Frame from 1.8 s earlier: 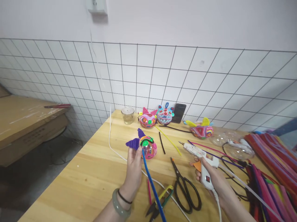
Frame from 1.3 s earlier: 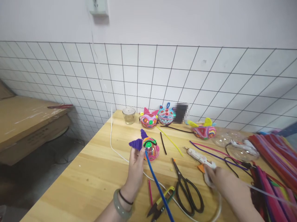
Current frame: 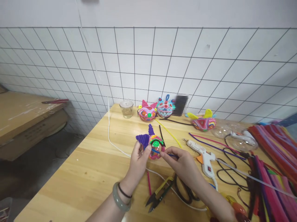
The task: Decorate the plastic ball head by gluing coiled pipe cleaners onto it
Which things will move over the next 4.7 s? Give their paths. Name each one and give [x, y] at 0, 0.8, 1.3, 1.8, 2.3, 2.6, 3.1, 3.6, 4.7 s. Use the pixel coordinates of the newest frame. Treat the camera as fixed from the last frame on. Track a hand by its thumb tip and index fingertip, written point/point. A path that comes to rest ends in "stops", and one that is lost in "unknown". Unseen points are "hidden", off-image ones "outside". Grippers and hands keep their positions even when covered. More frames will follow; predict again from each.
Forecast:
plastic ball head with purple ears: [155, 147] [156, 148] [157, 149] [158, 150] [158, 149] [158, 150] [158, 149] [159, 150] [160, 154]
blue pipe cleaner: [179, 159] [179, 158] [179, 159] [180, 160] [179, 161] [178, 162] [178, 162] [179, 163] [185, 161]
left hand: [151, 145]/[150, 142] [153, 146]/[152, 143] [153, 147]/[153, 141] [149, 146]/[154, 141] [162, 156]/[156, 141] [162, 156]/[156, 141] [159, 155]/[156, 141] [159, 155]/[157, 143] [160, 156]/[159, 143]
right hand: [160, 152]/[161, 159] [160, 153]/[163, 159] [161, 154]/[165, 161] [161, 155]/[165, 163] [162, 156]/[163, 163] [162, 155]/[164, 163] [161, 156]/[162, 163] [162, 158]/[162, 164] [170, 157]/[168, 161]

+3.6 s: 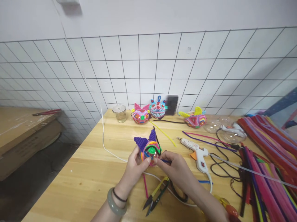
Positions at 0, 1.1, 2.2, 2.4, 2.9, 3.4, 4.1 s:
plastic ball head with purple ears: [151, 152] [153, 155] [154, 159] stops
blue pipe cleaner: [171, 163] [176, 160] [177, 161] [176, 163] [177, 164] stops
left hand: [152, 157]/[149, 145] [152, 158]/[151, 145] [152, 161]/[153, 148] [153, 161]/[154, 148] [153, 163]/[156, 149] [145, 153]/[157, 150] [155, 163]/[157, 150]
right hand: [154, 159]/[155, 166] [163, 158]/[161, 161] [161, 160]/[164, 159] stops

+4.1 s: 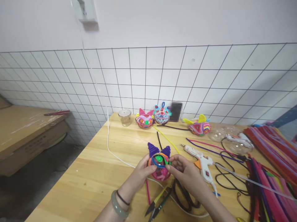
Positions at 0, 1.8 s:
plastic ball head with purple ears: [160, 165] [150, 153]
blue pipe cleaner: [179, 171] [161, 185]
left hand: [159, 167]/[161, 155] [148, 155]/[147, 146]
right hand: [165, 165]/[168, 164] [216, 192]/[215, 211]

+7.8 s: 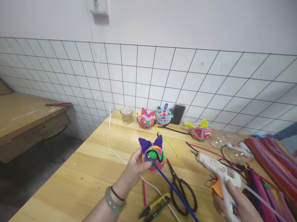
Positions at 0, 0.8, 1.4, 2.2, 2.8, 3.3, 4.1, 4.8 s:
plastic ball head with purple ears: [154, 158] [157, 162] [158, 164] [159, 167] [160, 167] [159, 166] [159, 166] [160, 168]
blue pipe cleaner: [174, 189] [177, 192] [167, 173] [177, 176] [178, 174] stops
white hot glue gun: [222, 176] [206, 173] stops
left hand: [153, 163]/[153, 148] [159, 169]/[157, 152] [161, 171]/[160, 153] [161, 174]/[162, 156] [161, 173]/[161, 157] [159, 169]/[161, 156] [160, 169]/[161, 157] [161, 171]/[163, 159]
right hand: [220, 179]/[209, 182] [181, 178]/[179, 185] [170, 173]/[167, 176] [169, 173]/[168, 177] [166, 172]/[170, 175] [165, 168]/[169, 173] [165, 169]/[169, 174] [166, 170]/[169, 177]

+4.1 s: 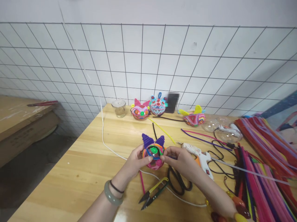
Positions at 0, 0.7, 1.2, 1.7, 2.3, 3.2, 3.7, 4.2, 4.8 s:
plastic ball head with purple ears: [154, 155] [155, 157] [155, 157] [153, 157] [152, 157] [152, 158] [156, 159] stops
blue pipe cleaner: [172, 157] [173, 159] [173, 159] [172, 159] [170, 161] [170, 161] [175, 161] stops
left hand: [154, 158]/[155, 146] [155, 160]/[158, 148] [147, 151]/[158, 146] [161, 167]/[157, 148] [159, 163]/[155, 146] [160, 164]/[155, 146] [152, 152]/[160, 146] [160, 169]/[161, 150] [157, 158]/[162, 150]
right hand: [160, 157]/[164, 161] [161, 158]/[165, 164] [161, 158]/[166, 165] [160, 159]/[163, 164] [158, 160]/[160, 165] [160, 162]/[160, 166] [163, 162]/[166, 166] [164, 162]/[165, 166] [165, 163]/[168, 168]

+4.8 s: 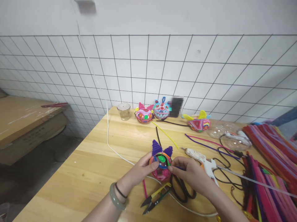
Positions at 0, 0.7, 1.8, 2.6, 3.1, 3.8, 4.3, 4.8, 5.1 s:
plastic ball head with purple ears: [161, 164] [157, 162] [143, 149] [149, 155] [157, 165] [156, 163] [159, 166] [150, 155] [152, 157]
blue pipe cleaner: [179, 168] [175, 170] [170, 145] [186, 154] [197, 175] [198, 171] [188, 173] [180, 143] [188, 150]
left hand: [160, 162]/[165, 154] [163, 170]/[160, 151] [148, 152]/[139, 137] [149, 160]/[145, 144] [158, 173]/[155, 151] [159, 170]/[154, 151] [167, 175]/[161, 153] [149, 154]/[150, 151] [152, 158]/[152, 149]
right hand: [168, 167]/[171, 173] [164, 170]/[164, 174] [174, 186]/[172, 186] unknown

